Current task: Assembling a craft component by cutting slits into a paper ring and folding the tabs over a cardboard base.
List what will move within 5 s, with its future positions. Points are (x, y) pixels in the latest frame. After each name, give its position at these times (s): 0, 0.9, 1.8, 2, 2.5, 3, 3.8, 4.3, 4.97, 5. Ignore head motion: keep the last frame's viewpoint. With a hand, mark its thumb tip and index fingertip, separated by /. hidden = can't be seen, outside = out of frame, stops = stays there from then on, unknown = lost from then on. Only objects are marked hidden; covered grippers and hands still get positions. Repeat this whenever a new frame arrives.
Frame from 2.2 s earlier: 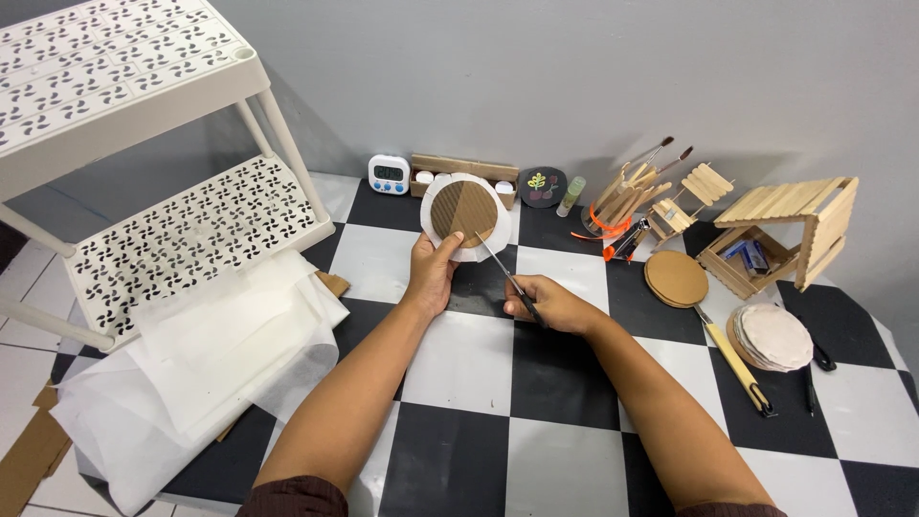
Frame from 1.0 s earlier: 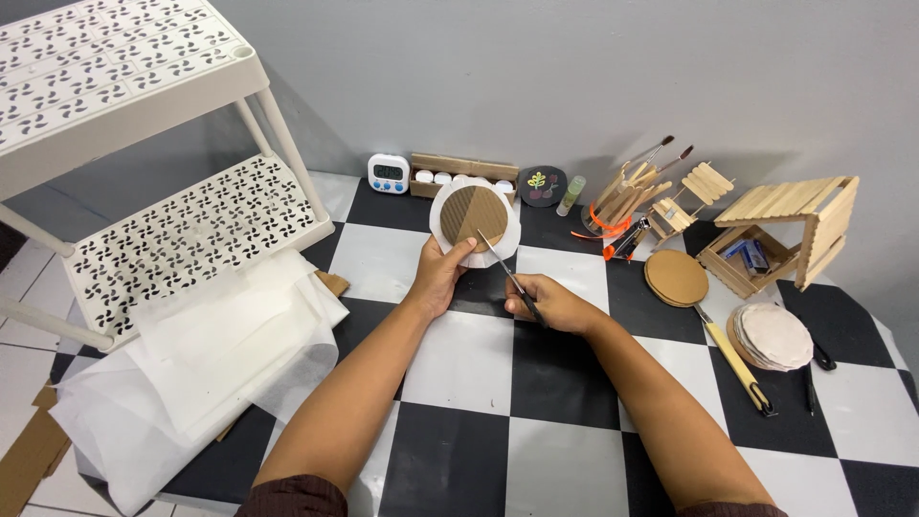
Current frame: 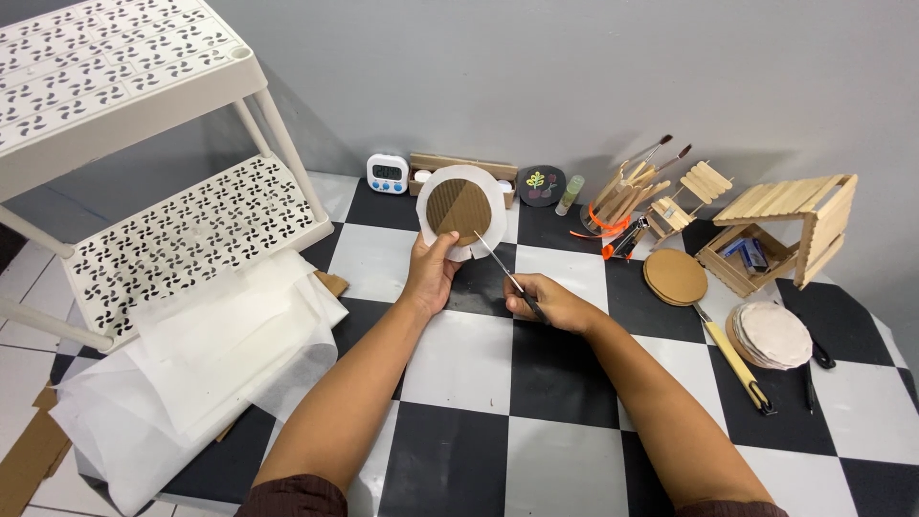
left hand: (460, 231)/(448, 216) (462, 233)/(448, 216) (468, 238)/(457, 220) (471, 240)/(460, 222) (479, 238)/(466, 220) (461, 227)/(448, 214) stops

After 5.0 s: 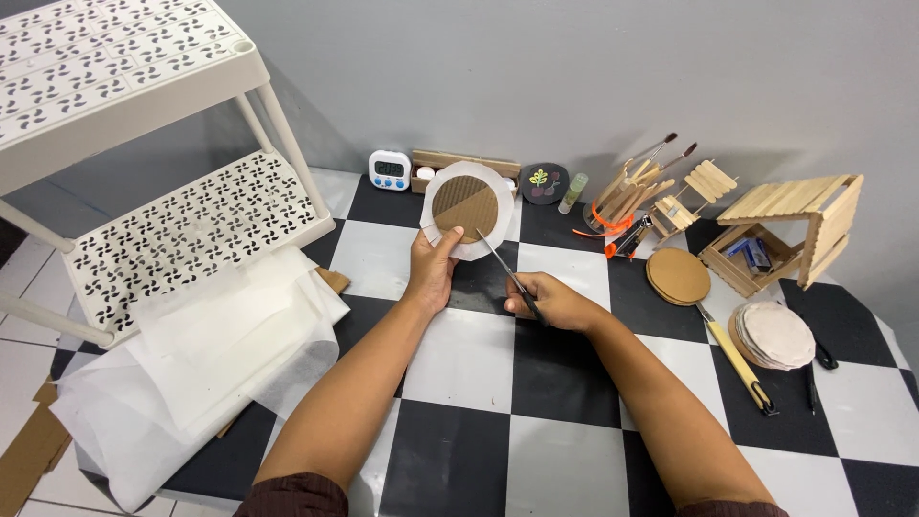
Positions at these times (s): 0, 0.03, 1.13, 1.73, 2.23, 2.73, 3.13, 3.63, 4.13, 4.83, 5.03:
left hand: (463, 226)/(450, 213) (463, 226)/(450, 213) (476, 232)/(465, 219) (481, 233)/(470, 217) (450, 222)/(440, 212) (461, 225)/(450, 209) (464, 227)/(454, 212) (466, 227)/(456, 213) (465, 226)/(454, 212) (480, 236)/(467, 217) (482, 238)/(470, 218)

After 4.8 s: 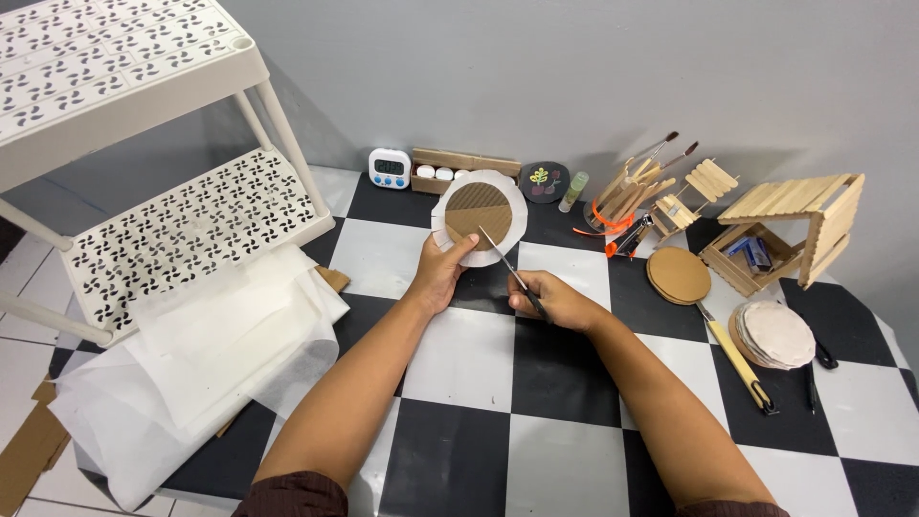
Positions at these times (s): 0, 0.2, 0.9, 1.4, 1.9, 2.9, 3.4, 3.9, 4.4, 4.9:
brown cardboard disc: (478, 215) (480, 214) (453, 203) (446, 201) (470, 208) (470, 209) (471, 210) (468, 209) (478, 214) (478, 214)
white paper circle with slit edge: (480, 217) (481, 217) (453, 204) (448, 202) (471, 210) (473, 210) (472, 211) (471, 211) (478, 215) (478, 215)
left hand: (480, 235)/(468, 216) (482, 237)/(470, 217) (461, 224)/(447, 208) (454, 221)/(440, 207) (472, 231)/(457, 209) (473, 231)/(460, 211) (474, 232)/(461, 211) (472, 231)/(457, 210) (479, 238)/(463, 213) (482, 236)/(467, 215)

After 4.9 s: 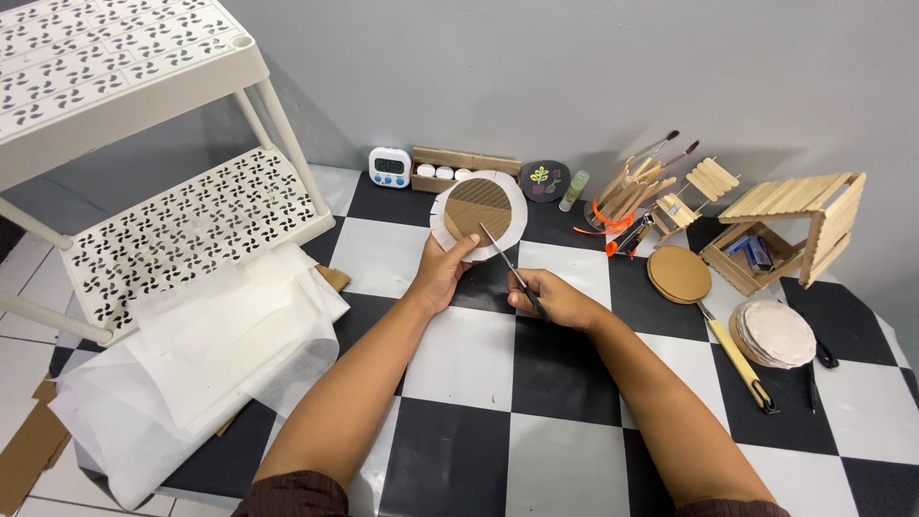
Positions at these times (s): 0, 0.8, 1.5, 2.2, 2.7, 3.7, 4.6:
brown cardboard disc: (478, 213) (469, 207) (467, 207) (467, 207) (481, 215) (453, 206) (485, 222)
white paper circle with slit edge: (478, 214) (469, 208) (467, 208) (467, 211) (481, 218) (454, 209) (484, 222)
black-handled scissors: (517, 274) (517, 275) (517, 275) (516, 273) (520, 273) (560, 257) (613, 308)
left hand: (482, 235)/(467, 214) (466, 227)/(454, 210) (466, 225)/(453, 208) (466, 226)/(452, 210) (477, 233)/(467, 216) (453, 219)/(436, 207) (482, 239)/(469, 214)
right hand: (502, 301)/(512, 305) (505, 298)/(512, 305) (503, 300)/(513, 305) (501, 302)/(514, 304) (503, 301)/(514, 304) (565, 292)/(572, 270) (611, 296)/(616, 290)

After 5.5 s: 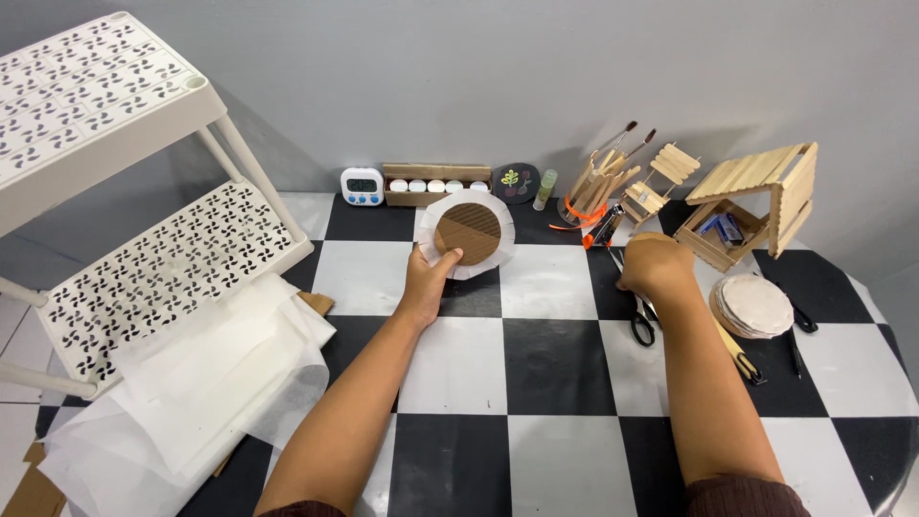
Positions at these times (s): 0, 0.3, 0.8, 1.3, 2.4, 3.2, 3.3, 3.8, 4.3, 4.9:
brown cardboard disc: (468, 233) (482, 246) (482, 251) (463, 234) (470, 237) (474, 241) (474, 243) (483, 255) (493, 280) (492, 295)
white paper circle with slit edge: (465, 234) (482, 246) (482, 253) (465, 235) (471, 240) (476, 243) (477, 245) (486, 254) (493, 279) (492, 297)
left hand: (464, 249)/(452, 229) (473, 264)/(465, 236) (479, 267)/(466, 231) (462, 250)/(447, 226) (475, 251)/(459, 233) (483, 257)/(467, 235) (486, 260)/(469, 238) (500, 277)/(482, 245) (470, 255)/(485, 237) (493, 275)/(494, 258)
right hand: (610, 300)/(634, 274) (526, 260)/(520, 230) (502, 258)/(505, 249) (510, 271)/(500, 255) (489, 272)/(488, 263) (493, 267)/(498, 268) (495, 264)/(499, 264) (504, 255)/(503, 248) (509, 258)/(511, 250) (502, 268)/(498, 258)

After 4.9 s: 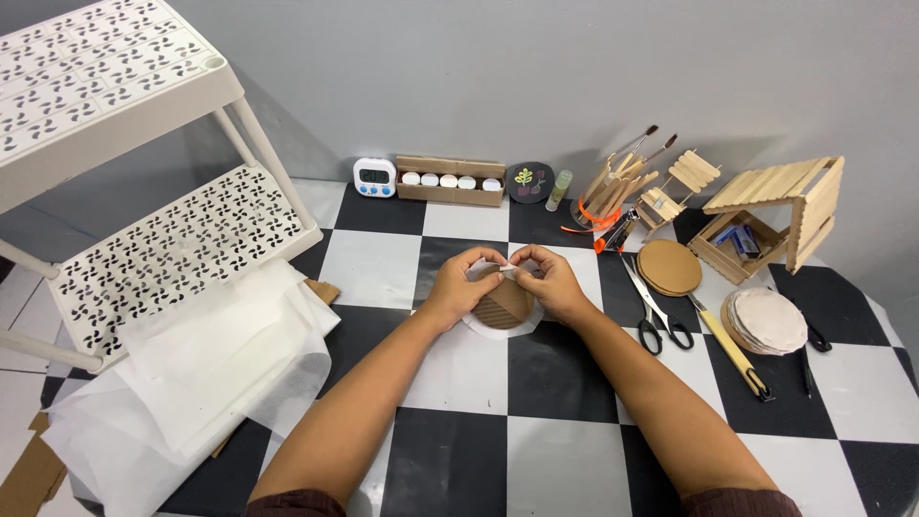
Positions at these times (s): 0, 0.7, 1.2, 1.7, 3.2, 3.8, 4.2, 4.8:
brown cardboard disc: (501, 299) (499, 298) (495, 299) (497, 301) (499, 288) (500, 267) (511, 246) (502, 247)
white paper circle with slit edge: (501, 300) (499, 300) (495, 300) (497, 302) (501, 284) (500, 269) (507, 266) (482, 251)
left hand: (504, 278)/(505, 261) (502, 277)/(503, 261) (501, 276)/(498, 258) (503, 282)/(497, 260) (494, 269)/(483, 250) (502, 261)/(493, 246) (493, 236)/(499, 253) (472, 236)/(471, 233)
right hand: (513, 272)/(510, 261) (513, 272)/(508, 266) (510, 274)/(505, 268) (508, 271)/(507, 273) (503, 265)/(509, 263) (503, 259)/(508, 259) (531, 235)/(524, 255) (520, 255)/(528, 244)

